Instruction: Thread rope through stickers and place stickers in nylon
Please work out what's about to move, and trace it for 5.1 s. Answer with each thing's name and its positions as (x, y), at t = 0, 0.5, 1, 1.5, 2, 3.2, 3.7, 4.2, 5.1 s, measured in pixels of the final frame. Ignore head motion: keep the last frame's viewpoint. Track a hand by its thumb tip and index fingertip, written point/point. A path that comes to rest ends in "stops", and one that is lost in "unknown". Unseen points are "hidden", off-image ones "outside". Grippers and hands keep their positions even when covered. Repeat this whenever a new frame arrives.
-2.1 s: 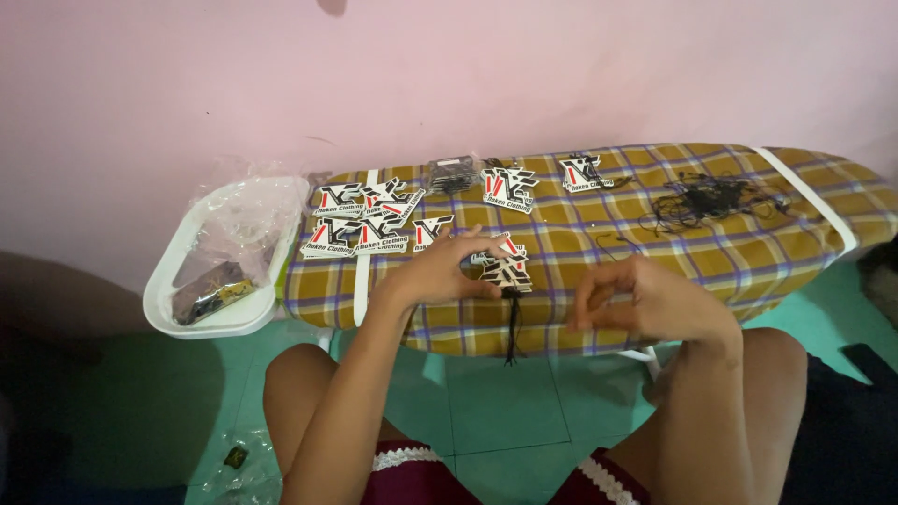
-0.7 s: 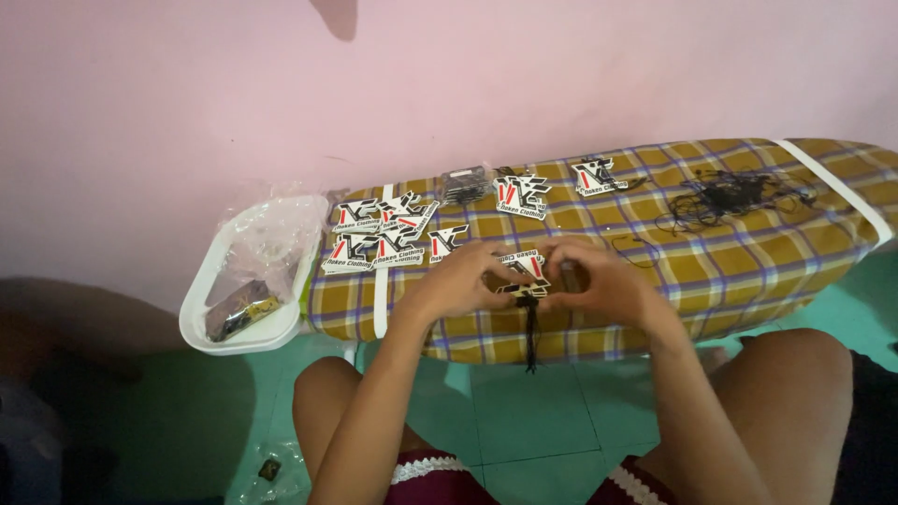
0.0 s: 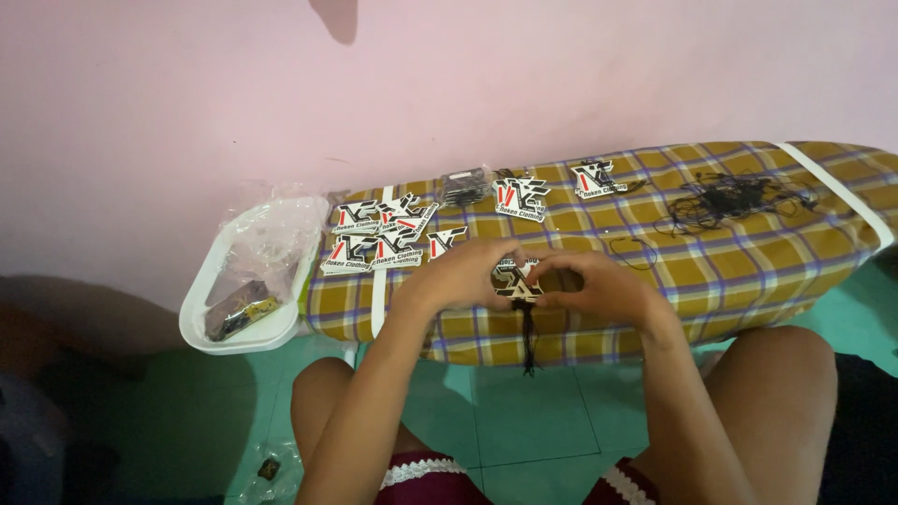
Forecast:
thick stack of logo stickers with black strings: (518, 278) (516, 280) (522, 282) (516, 270) (509, 258) (501, 231) (498, 263) (506, 304) (547, 317)
left hand: (501, 313)/(525, 268) (497, 317)/(483, 299) (501, 313)/(489, 302) (515, 309)/(484, 300) (504, 293)/(481, 293) (501, 260)/(473, 278) (496, 310)/(447, 306) (513, 360)/(502, 316) (559, 357)/(543, 305)
right hand: (538, 310)/(531, 288) (537, 300)/(537, 285) (535, 288)/(534, 237) (503, 313)/(518, 253) (519, 305)/(544, 223) (518, 284)/(519, 312) (578, 273)/(581, 318) (554, 282)/(548, 289) (551, 293)/(546, 287)

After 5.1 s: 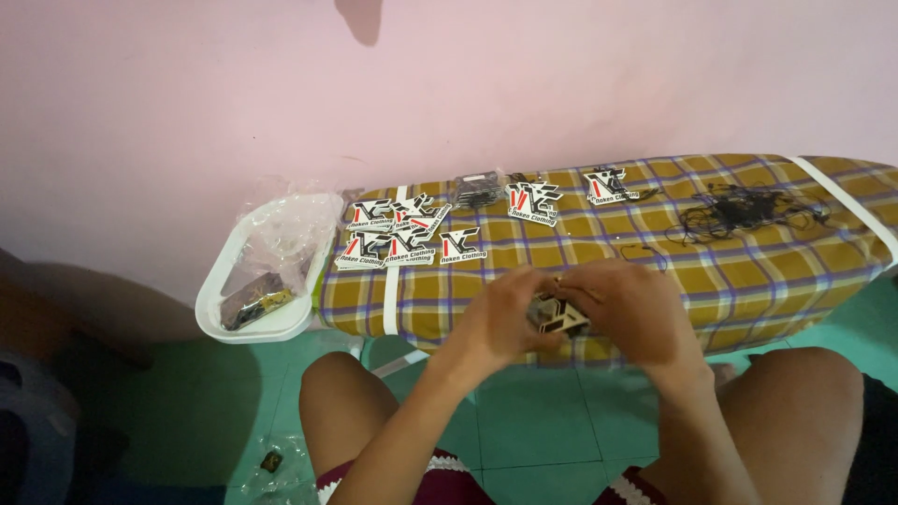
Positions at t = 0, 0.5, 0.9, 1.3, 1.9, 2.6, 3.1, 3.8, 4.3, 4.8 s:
thick stack of logo stickers with black strings: (558, 314) (525, 282) (504, 283) (543, 271) (561, 248) (566, 247) (569, 243) (551, 258) (551, 265) (572, 252)
clear plastic bag: hidden hidden hidden hidden (300, 214) (336, 154) (321, 188) (497, 275) (522, 278) (535, 266)
left hand: (570, 352)/(555, 302) (526, 322)/(527, 256) (529, 323)/(515, 237) (475, 270)/(443, 204) (332, 228)/(332, 225) (283, 146)/(294, 138) (307, 192)/(311, 184) (490, 226)/(519, 236) (535, 229)/(559, 245) (571, 322)/(568, 210)
right hand: (563, 291)/(558, 285) (565, 314)/(523, 284) (544, 307)/(517, 283) (575, 292)/(561, 267) (584, 262)/(579, 242) (585, 258)/(580, 236) (590, 250)/(589, 229) (590, 270)/(580, 252) (588, 280)/(579, 253) (602, 275)/(602, 237)

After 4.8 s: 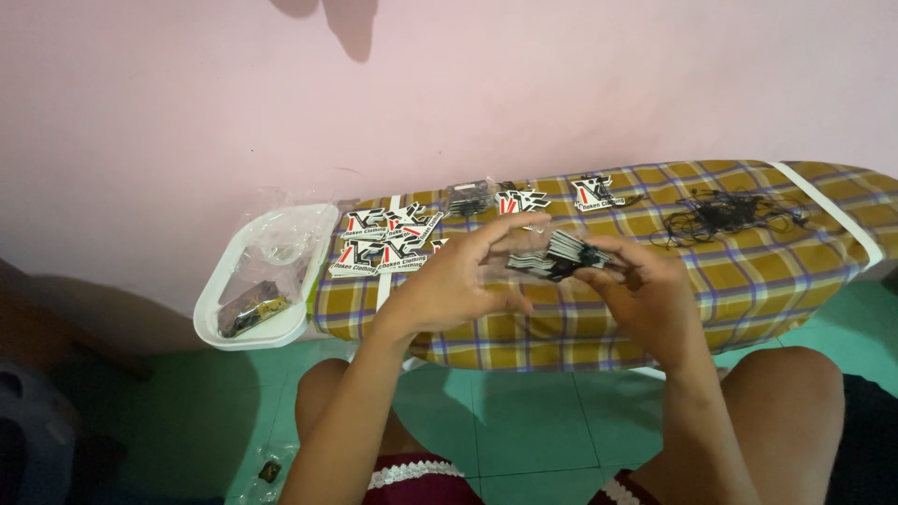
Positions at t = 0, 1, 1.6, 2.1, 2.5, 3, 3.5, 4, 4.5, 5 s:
thick stack of logo stickers with black strings: (556, 257) (497, 293) (463, 295) (466, 296) (466, 301) (464, 317) (461, 311) (440, 274) (455, 261) (460, 256)
clear plastic bag: (516, 269) (445, 283) (480, 275) (478, 283) (478, 288) (478, 313) (483, 313) (450, 274) (469, 258) (473, 256)
left hand: (549, 322)/(548, 216) (336, 365)/(329, 306) (448, 301)/(470, 292) (510, 334)/(471, 293) (468, 307)/(460, 286) (466, 311)/(469, 299) (486, 318)/(488, 319) (427, 261)/(438, 254) (430, 249)/(451, 264) (478, 257)/(487, 253)
right hand: (585, 278)/(584, 242) (530, 303)/(529, 288) (501, 313)/(493, 298) (514, 307)/(502, 299) (509, 306)/(501, 307) (498, 316)/(487, 312) (523, 320)/(470, 297) (603, 232)/(574, 227) (580, 185)/(584, 160) (580, 147)/(576, 144)

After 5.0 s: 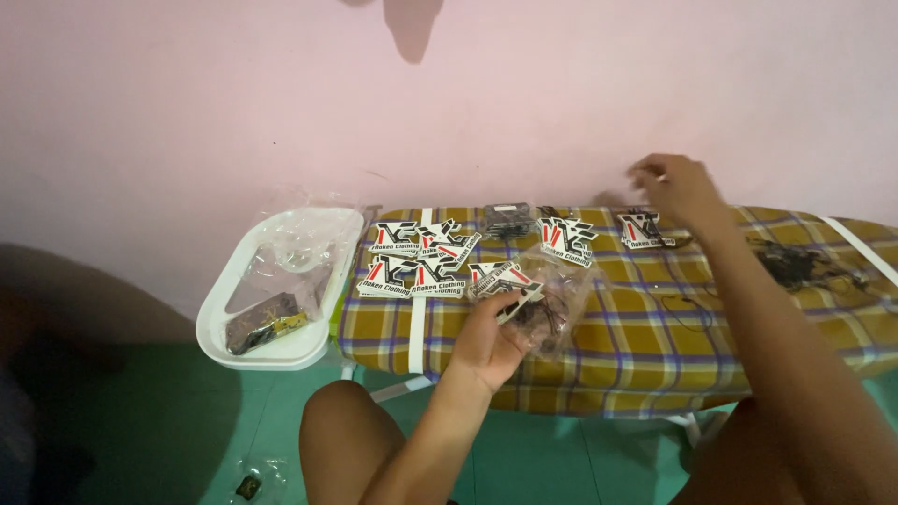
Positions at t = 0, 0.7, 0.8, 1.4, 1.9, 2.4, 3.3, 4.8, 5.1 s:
thick stack of logo stickers with black strings: (514, 292) (521, 307) stops
small stack of logo stickers with black strings: (643, 230) (643, 230) (643, 230) (643, 230) (636, 228) (628, 273) (546, 351) (554, 359) (509, 333)
left hand: (525, 291)/(531, 286) (519, 314)/(509, 310) (508, 331)/(509, 318) (453, 321)/(417, 289) (499, 327)/(467, 290) (606, 302)/(568, 272) (566, 364)/(556, 336) (563, 374)/(563, 329) (485, 333)/(501, 304)
right hand: (631, 179)/(624, 176) (542, 302)/(534, 283) (540, 303)/(532, 285) (606, 234)/(647, 201) (623, 233)/(626, 213) (607, 294)/(602, 248) (581, 363)/(564, 324) (620, 358)/(628, 387) (559, 374)/(556, 383)

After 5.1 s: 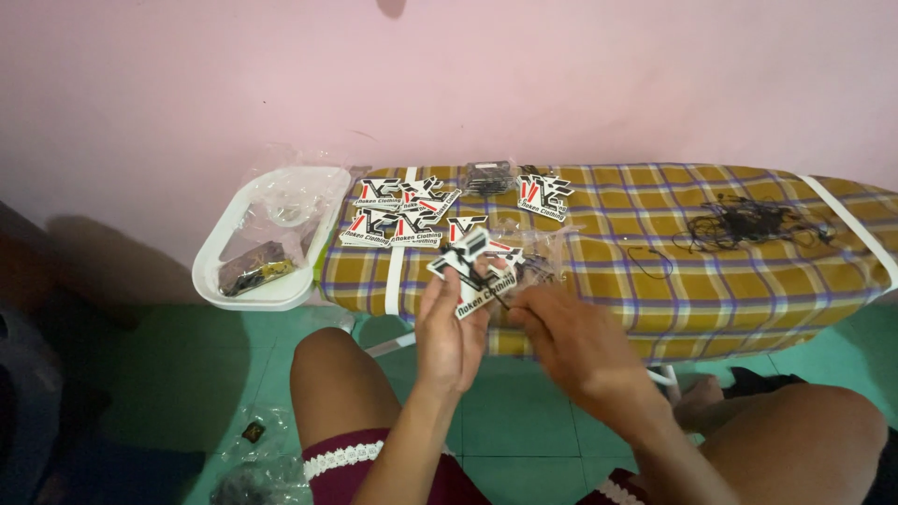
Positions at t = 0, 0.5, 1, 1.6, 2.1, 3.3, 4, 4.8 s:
small stack of logo stickers with black strings: (474, 274) (468, 278) (500, 307) (469, 282) (526, 311) (554, 320) (619, 239) (571, 276)
left hand: (450, 272)/(471, 249) (467, 265)/(468, 281) (503, 304)/(503, 299) (466, 274)/(470, 275) (530, 324)/(536, 305) (558, 337)/(550, 303) (553, 270)/(517, 275) (555, 247)/(531, 266)
right hand: (518, 311)/(518, 321) (494, 312)/(503, 332) (526, 300)/(522, 321) (495, 346)/(486, 356) (559, 306)/(552, 315) (563, 346)/(535, 284) (643, 254)/(653, 210) (575, 286)/(590, 261)

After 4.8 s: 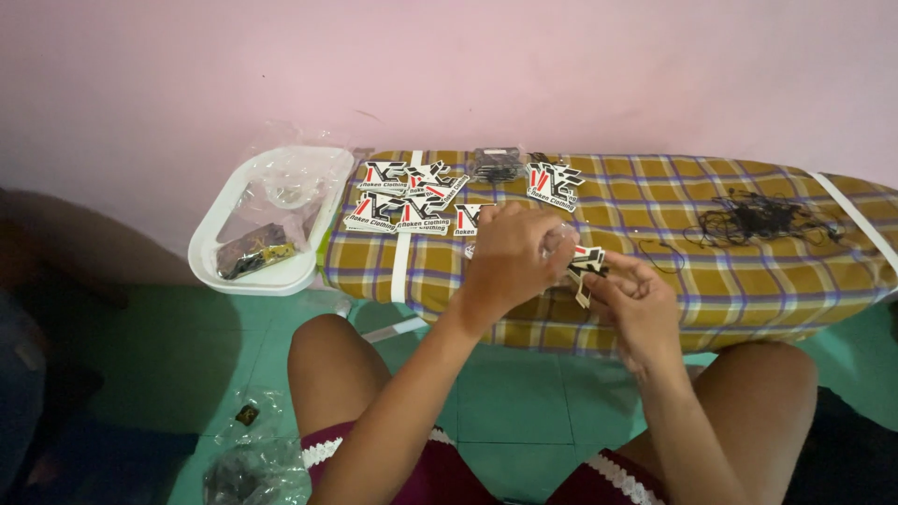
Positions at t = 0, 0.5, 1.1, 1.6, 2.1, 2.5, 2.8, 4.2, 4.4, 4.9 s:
thick stack of logo stickers with black strings: (515, 253) (515, 253) (515, 253) (515, 253) (515, 253) (513, 245) (514, 235) (525, 256) (524, 261) (523, 265)
clear plastic bag: (550, 251) (548, 262) (545, 245) (536, 247) (541, 249) (542, 239) (552, 213) (569, 234) (563, 239) (560, 241)
small stack of logo stickers with black strings: (586, 269) (627, 241) (585, 243) (547, 245) (537, 245) (540, 229) (560, 213) (558, 221) (538, 237) (543, 243)
left hand: (576, 239)/(550, 258) (551, 245)/(558, 262) (567, 258)/(607, 211) (547, 195)/(561, 164) (513, 216)/(501, 236) (514, 206)/(507, 215) (514, 208)/(512, 199) (560, 233)/(548, 211) (551, 229)/(540, 206) (553, 235)/(549, 206)
right hand: (591, 280)/(607, 254) (644, 259)/(664, 237) (595, 250)/(594, 226) (558, 247)/(565, 236) (548, 250)/(558, 236) (558, 240)/(570, 214) (577, 219)/(589, 187) (574, 243)/(591, 200) (563, 264)/(572, 223) (568, 272)/(573, 234)

